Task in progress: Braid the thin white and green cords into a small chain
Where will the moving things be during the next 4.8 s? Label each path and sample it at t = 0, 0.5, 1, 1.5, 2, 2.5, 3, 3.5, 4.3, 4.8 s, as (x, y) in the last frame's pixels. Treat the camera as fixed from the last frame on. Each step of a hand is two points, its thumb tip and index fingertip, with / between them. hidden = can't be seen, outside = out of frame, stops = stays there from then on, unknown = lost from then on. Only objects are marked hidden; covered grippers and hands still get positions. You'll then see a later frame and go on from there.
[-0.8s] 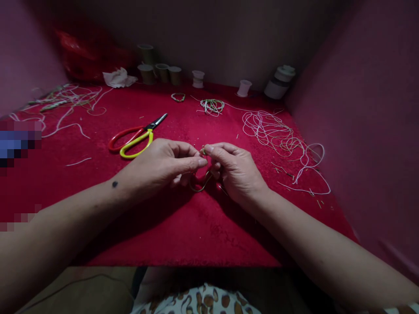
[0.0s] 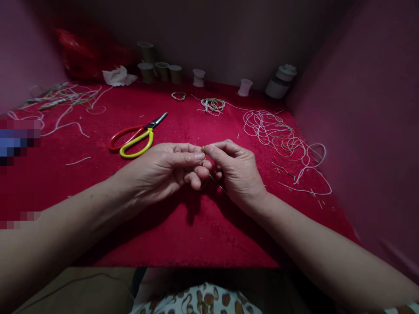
white and green braided cord: (204, 159) (203, 165) (203, 162) (202, 162) (202, 162) (203, 162) (204, 163) stops
left hand: (209, 161)/(206, 160) (206, 154)/(201, 161) (206, 152)/(202, 156) (206, 153)/(203, 155) (207, 152)/(203, 154) (207, 154)/(204, 157) (207, 155)/(203, 158) (205, 156)/(205, 155) (206, 158)/(202, 158) (202, 158)/(202, 160)

